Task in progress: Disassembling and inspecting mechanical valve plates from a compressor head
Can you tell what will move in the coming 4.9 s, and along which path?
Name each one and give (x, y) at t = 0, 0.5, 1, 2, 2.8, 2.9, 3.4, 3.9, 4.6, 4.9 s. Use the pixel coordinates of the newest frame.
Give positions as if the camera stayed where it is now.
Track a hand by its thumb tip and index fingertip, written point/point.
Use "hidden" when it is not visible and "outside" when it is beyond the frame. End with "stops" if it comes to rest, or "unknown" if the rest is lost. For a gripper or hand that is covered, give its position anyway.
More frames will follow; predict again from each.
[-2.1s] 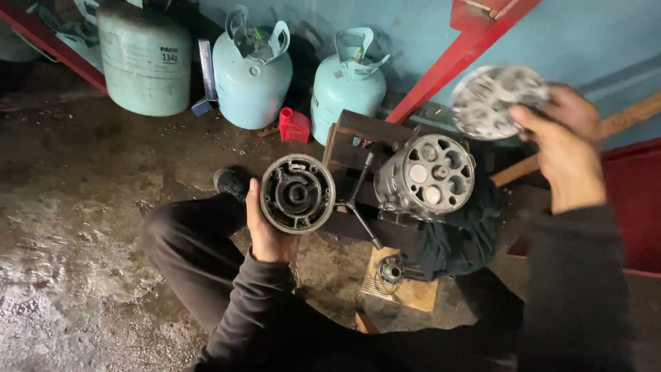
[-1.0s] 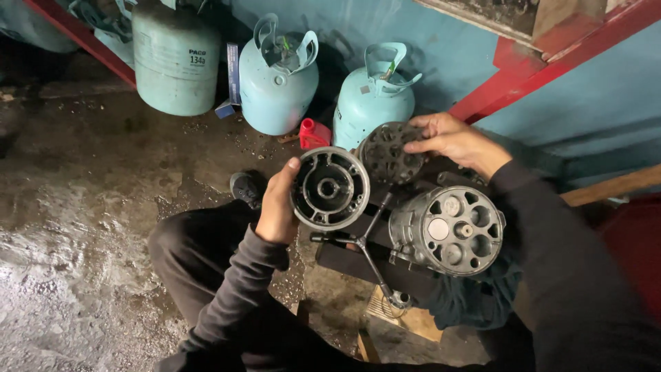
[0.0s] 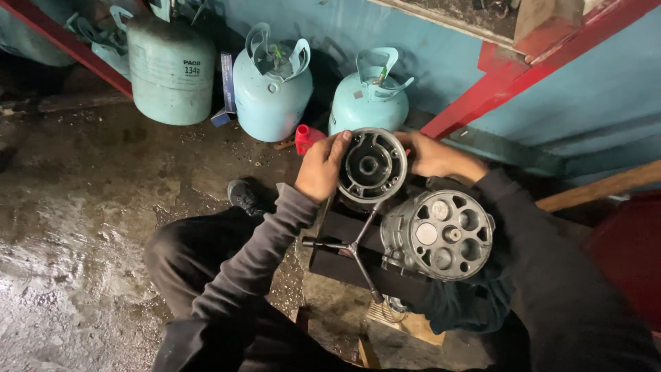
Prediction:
round metal compressor head: (370, 165) (360, 154) (333, 151) (416, 151) (417, 121) (415, 121) (389, 148) (389, 156) (382, 178) (379, 180)
thick dark valve plate: (381, 175) (372, 190) (372, 190) (372, 190) (367, 168) (364, 165) (331, 144) (338, 140) (355, 141) (358, 143)
thin shiny reed valve plate: (381, 174) (372, 190) (372, 190) (372, 190) (367, 167) (365, 165) (331, 144) (338, 139) (355, 140) (358, 142)
left hand: (348, 134)/(353, 138) (328, 122)/(336, 123) (288, 122)/(306, 127) (377, 97)/(379, 98) (355, 173)/(344, 165) (354, 166)/(345, 161) (320, 143)/(313, 151) (321, 140)/(318, 149) (338, 139)/(333, 149) (340, 142)/(336, 153)
right hand: (390, 172)/(380, 158) (429, 148)/(424, 126) (509, 202)/(504, 180) (455, 116)/(439, 113) (445, 119)/(441, 113) (442, 119)/(438, 113) (411, 137)/(408, 133) (399, 142)/(395, 140) (393, 146)/(385, 145) (393, 151)/(384, 150)

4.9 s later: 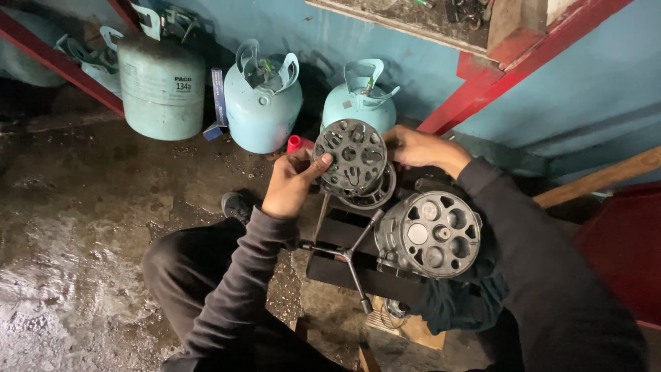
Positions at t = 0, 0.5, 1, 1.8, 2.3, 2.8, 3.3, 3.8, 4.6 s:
thick dark valve plate: (350, 155) (363, 164) (362, 172) (365, 185) stops
thin shiny reed valve plate: (350, 154) (363, 162) (360, 168) (362, 170) (400, 165) (465, 366) (449, 351) (437, 331) hidden
small dark teal rag: (460, 306) (460, 306) (460, 306) (460, 306) (460, 306) (460, 306) (460, 306) (460, 306) (424, 301)
left hand: (332, 154)/(329, 164) (349, 161)/(342, 165) (348, 168)/(335, 149) (338, 162)/(339, 164) (363, 160)/(361, 163) (444, 371)/(467, 327) (399, 307)/(462, 297) (406, 303)/(454, 282) (393, 285)/(424, 275)
right hand: (385, 159)/(376, 158) (399, 161)/(380, 156) (384, 158)/(376, 150) (383, 162)/(379, 141) (433, 158)/(420, 144) (485, 362)/(478, 344) (462, 320)/(461, 311) (499, 261)/(522, 245) (426, 334)/(436, 307)

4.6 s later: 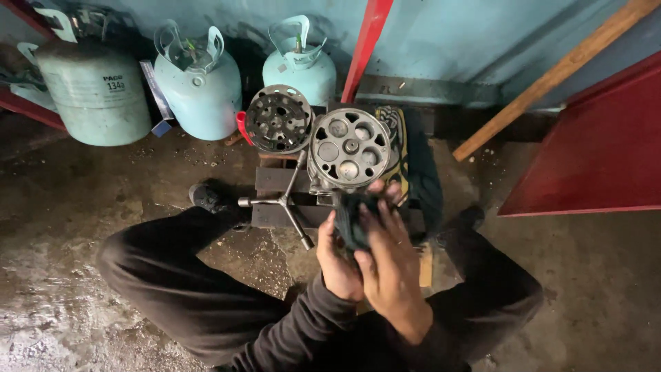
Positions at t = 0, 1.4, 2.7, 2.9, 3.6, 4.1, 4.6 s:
thin shiny reed valve plate: hidden (349, 238) (323, 237) (316, 240) (303, 238) (311, 244) (312, 247)
small dark teal rag: (353, 219) (367, 243) (306, 272) (356, 259) (333, 270) (285, 277) (372, 242)
left hand: (332, 217)/(360, 202) (327, 235)/(375, 201) (285, 241)/(326, 201) (277, 234)/(324, 193) (266, 239)/(311, 188) (262, 257)/(301, 207) (274, 245)/(307, 195)
right hand: (363, 251)/(368, 224) (375, 274)/(379, 253) (322, 293)/(315, 277) (361, 275)/(363, 272) (349, 292)/(358, 293) (299, 305)/(300, 294) (393, 249)/(384, 226)

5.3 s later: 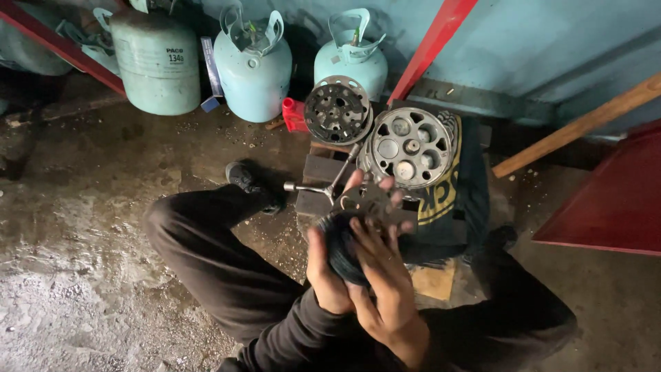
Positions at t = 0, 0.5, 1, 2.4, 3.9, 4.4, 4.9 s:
thin shiny reed valve plate: (367, 210) (356, 215) (345, 221) (351, 240) (346, 222) (336, 225) (340, 226)
small dark teal rag: (343, 246) (349, 227) (394, 246) (361, 214) (371, 227) (351, 209) (355, 210)
left hand: (311, 227)/(362, 174) (323, 224)/(367, 193) (301, 216)/(347, 173) (338, 213)/(384, 192) (317, 224)/(351, 178) (321, 231)/(361, 186) (311, 216)/(364, 193)
right hand: (349, 279)/(350, 240) (348, 257)/(356, 224) (397, 260)/(400, 252) (365, 246)/(358, 219) (353, 265)/(361, 238) (323, 277)/(341, 220) (332, 270)/(354, 205)

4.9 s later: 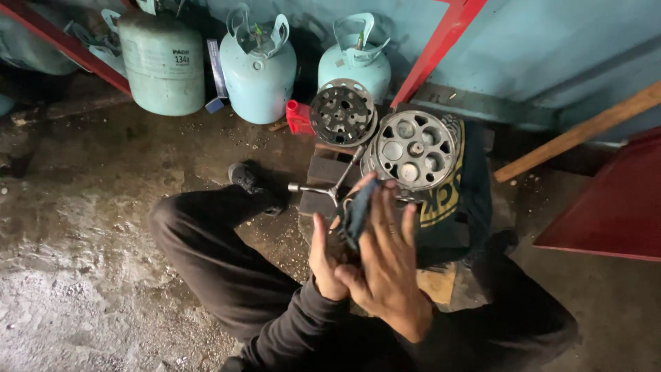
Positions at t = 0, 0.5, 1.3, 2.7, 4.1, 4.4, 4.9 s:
thin shiny reed valve plate: (343, 227) (339, 234) (354, 238) (345, 232) stops
small dark teal rag: (358, 212) (353, 269) (397, 227) (366, 215) (327, 271) (368, 244) (370, 237)
left hand: (315, 217)/(367, 195) (306, 216)/(334, 197) (319, 242)/(379, 192) (326, 246)/(369, 216) (298, 231)/(368, 180) (309, 226)/(380, 178) (310, 224)/(379, 180)
right hand: (335, 270)/(357, 207) (344, 287)/(351, 264) (387, 231)/(383, 227) (356, 243)/(365, 203) (349, 291)/(334, 266) (382, 271)/(371, 244) (380, 261)/(372, 233)

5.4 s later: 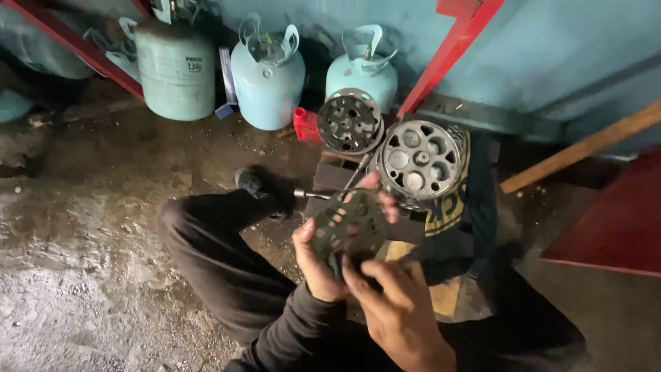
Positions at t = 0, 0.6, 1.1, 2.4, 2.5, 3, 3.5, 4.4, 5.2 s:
thin shiny reed valve plate: (350, 230) (466, 258) (493, 241) (513, 230) (509, 231) (485, 239) (513, 250) (531, 209) (513, 200)
small dark teal rag: (339, 267) (392, 262) (437, 258) (434, 243) (434, 241) (424, 235) (461, 224) (465, 258) (472, 224)
left hand: (310, 220)/(376, 176) (438, 261)/(433, 193) (442, 269)/(436, 272) (433, 242)/(434, 205) (441, 241)/(443, 205) (450, 232)/(451, 228) (439, 232)/(450, 219) (464, 266)/(471, 255) (469, 225)/(460, 195)
right hand: (363, 285)/(346, 259) (444, 272)/(452, 234) (496, 255)/(514, 226) (512, 241)/(517, 225) (507, 243)/(511, 229) (479, 254)/(484, 245) (516, 262)/(508, 260) (552, 242)/(533, 221) (523, 209)/(532, 221)

